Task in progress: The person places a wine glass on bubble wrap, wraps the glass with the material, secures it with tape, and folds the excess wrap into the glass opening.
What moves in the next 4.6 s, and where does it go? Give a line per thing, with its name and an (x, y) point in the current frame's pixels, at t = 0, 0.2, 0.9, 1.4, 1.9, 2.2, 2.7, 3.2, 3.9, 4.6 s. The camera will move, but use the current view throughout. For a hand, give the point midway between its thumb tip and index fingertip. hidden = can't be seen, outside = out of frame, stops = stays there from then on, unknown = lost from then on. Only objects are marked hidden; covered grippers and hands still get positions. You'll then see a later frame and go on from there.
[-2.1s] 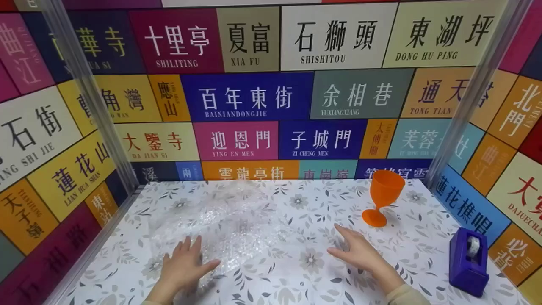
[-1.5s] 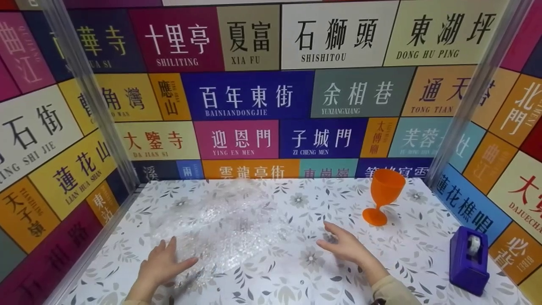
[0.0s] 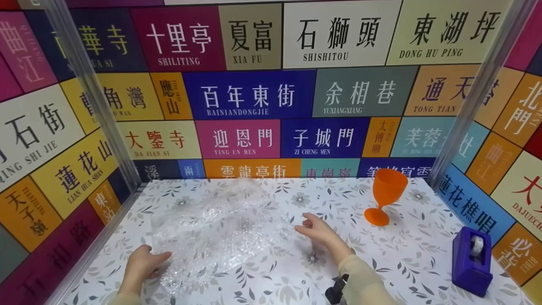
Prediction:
clear bubble wrap sheet: (224, 229) (224, 229) (226, 232) (247, 231) (279, 232) (295, 234) (301, 239) (305, 240) stops
left hand: (167, 248) (166, 251) (169, 251) (190, 238) (220, 226) (237, 222) (240, 228) (248, 237) (262, 254) (266, 261)
right hand: (305, 216) (302, 216) (300, 224) (321, 227) (353, 237) (368, 247) (379, 263) (380, 269) (382, 273) (387, 243)

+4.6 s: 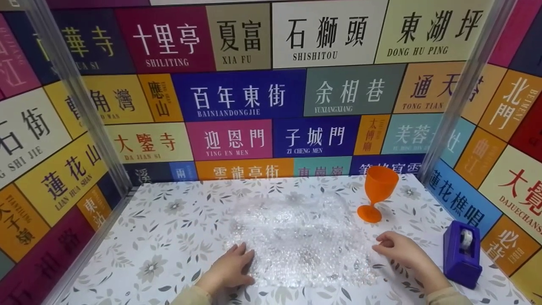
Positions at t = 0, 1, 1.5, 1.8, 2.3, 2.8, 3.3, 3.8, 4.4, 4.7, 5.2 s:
orange plastic wine glass: (378, 191) (378, 191) (378, 191) (377, 192) (377, 192) (374, 194) (373, 196) (376, 200) (381, 196) (374, 193) (346, 195)
right hand: (380, 239) (388, 205) (383, 200) (382, 197) (376, 197) (373, 201) (372, 203) (375, 204) (378, 203) (371, 203) (344, 207)

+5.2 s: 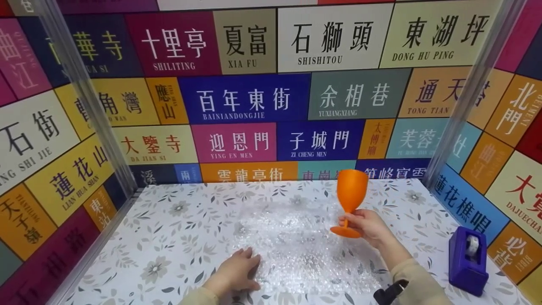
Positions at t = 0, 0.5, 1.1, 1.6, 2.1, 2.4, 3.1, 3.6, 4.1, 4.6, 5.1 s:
orange plastic wine glass: (351, 199) (320, 205) (290, 219) (276, 230) (269, 238) (268, 242) stops
right hand: (348, 211) (320, 217) (291, 230) (277, 243) (270, 251) (270, 251) (268, 253) stops

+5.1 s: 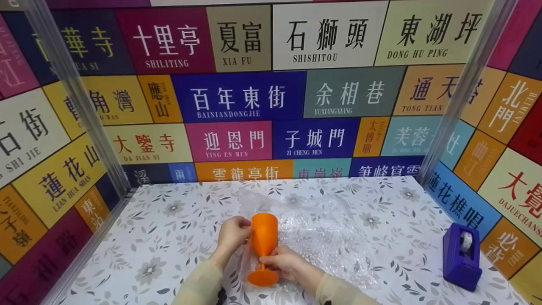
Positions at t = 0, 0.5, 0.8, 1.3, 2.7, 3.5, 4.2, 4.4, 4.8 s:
orange plastic wine glass: (264, 243) (267, 244) (268, 243) (268, 244) (274, 245) (279, 245) stops
left hand: (256, 224) (265, 225) (268, 226) (273, 231) (281, 230) (289, 232) (292, 235) (292, 235) (292, 229)
right hand: (265, 255) (266, 254) (267, 254) (268, 255) (293, 218) (299, 221) (293, 222) stops

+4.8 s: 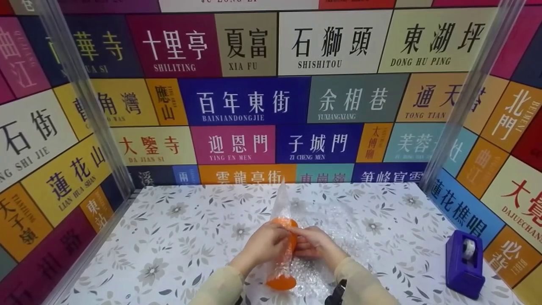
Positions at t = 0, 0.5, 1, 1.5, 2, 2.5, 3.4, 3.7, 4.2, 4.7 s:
left hand: (295, 233) (277, 213) (270, 221) (279, 227) stops
right hand: (294, 228) (295, 228) (297, 228) (296, 229) (292, 231) (294, 230) (287, 236) (287, 239) (292, 238) (298, 235)

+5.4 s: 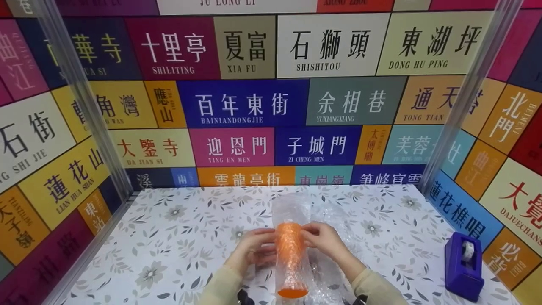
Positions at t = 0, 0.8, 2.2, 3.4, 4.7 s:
orange plastic wine glass: (290, 253) (288, 253) (295, 254) (295, 254) (302, 254)
left hand: (282, 229) (281, 224) (283, 226) (289, 226) (304, 228)
right hand: (305, 227) (309, 226) (308, 233) (308, 234) (316, 232)

